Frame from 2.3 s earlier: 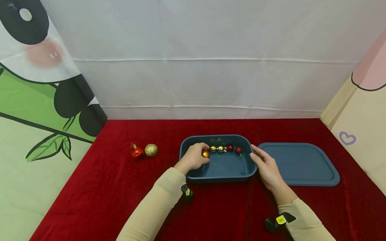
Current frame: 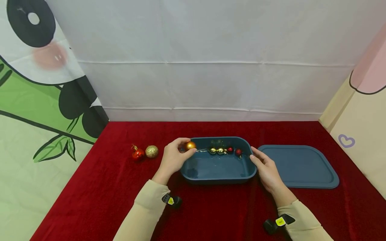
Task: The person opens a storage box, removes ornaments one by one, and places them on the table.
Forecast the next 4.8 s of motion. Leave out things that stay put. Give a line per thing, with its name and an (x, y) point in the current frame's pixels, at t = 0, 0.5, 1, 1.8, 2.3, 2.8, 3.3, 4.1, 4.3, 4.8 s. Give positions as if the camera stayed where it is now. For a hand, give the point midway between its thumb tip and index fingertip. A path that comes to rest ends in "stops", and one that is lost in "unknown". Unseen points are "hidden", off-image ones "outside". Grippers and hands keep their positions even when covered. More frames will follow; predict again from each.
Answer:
matte gold ball ornament: (191, 146) (183, 146) (174, 148) (155, 154) (153, 157) (155, 158) hidden hidden hidden (153, 159)
left hand: (188, 145) (180, 144) (171, 146) (152, 152) (149, 155) (148, 156) (150, 152) (168, 146) (173, 146) (184, 146)

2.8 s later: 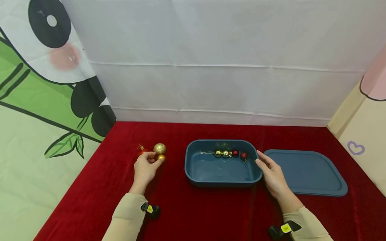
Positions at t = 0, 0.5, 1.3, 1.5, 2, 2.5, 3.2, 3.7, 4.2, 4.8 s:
left hand: (154, 156) (156, 152) (174, 147) (180, 147) (190, 147) (201, 147) (211, 148) (217, 151) (218, 153) (214, 157)

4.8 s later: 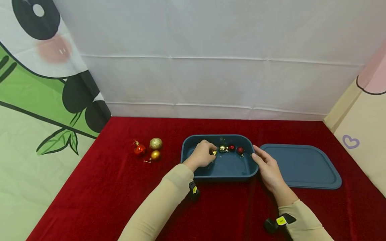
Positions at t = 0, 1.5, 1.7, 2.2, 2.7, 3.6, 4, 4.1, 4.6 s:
small shiny gold ornament: (213, 152) (209, 147) (207, 144) (197, 141) (186, 141) (164, 145) (156, 149) (154, 150) (148, 155)
left hand: (211, 152) (206, 146) (203, 144) (193, 141) (182, 139) (161, 145) (153, 149) (151, 150) (144, 153)

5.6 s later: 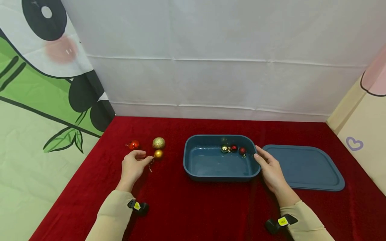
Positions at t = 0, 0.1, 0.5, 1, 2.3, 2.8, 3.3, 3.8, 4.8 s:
left hand: (144, 154) (144, 154) (146, 151) (155, 148) (185, 143) (196, 141) (206, 141) (215, 141) (224, 146)

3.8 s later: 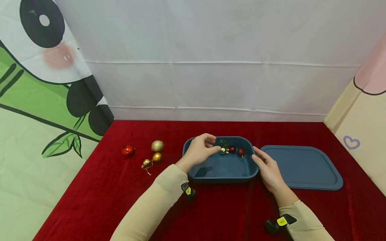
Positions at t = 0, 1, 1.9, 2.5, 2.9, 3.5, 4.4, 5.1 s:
small shiny gold ornament: (223, 151) (223, 151) (223, 154) (223, 156) (223, 155) (217, 153) (200, 145) (187, 145)
left hand: (213, 143) (222, 147) (221, 154) (220, 155) (220, 154) (213, 152) (195, 144) (181, 143)

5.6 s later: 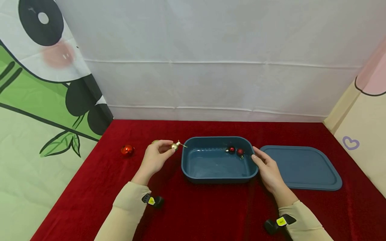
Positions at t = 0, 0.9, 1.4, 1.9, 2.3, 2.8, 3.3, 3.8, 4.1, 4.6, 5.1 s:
small shiny gold ornament: (174, 147) (152, 147) (148, 151) (148, 154) (150, 155) stops
left hand: (169, 146) (147, 145) (143, 149) (143, 152) (142, 151) (150, 146) (165, 142) (179, 141) (188, 141) (202, 142) (213, 144)

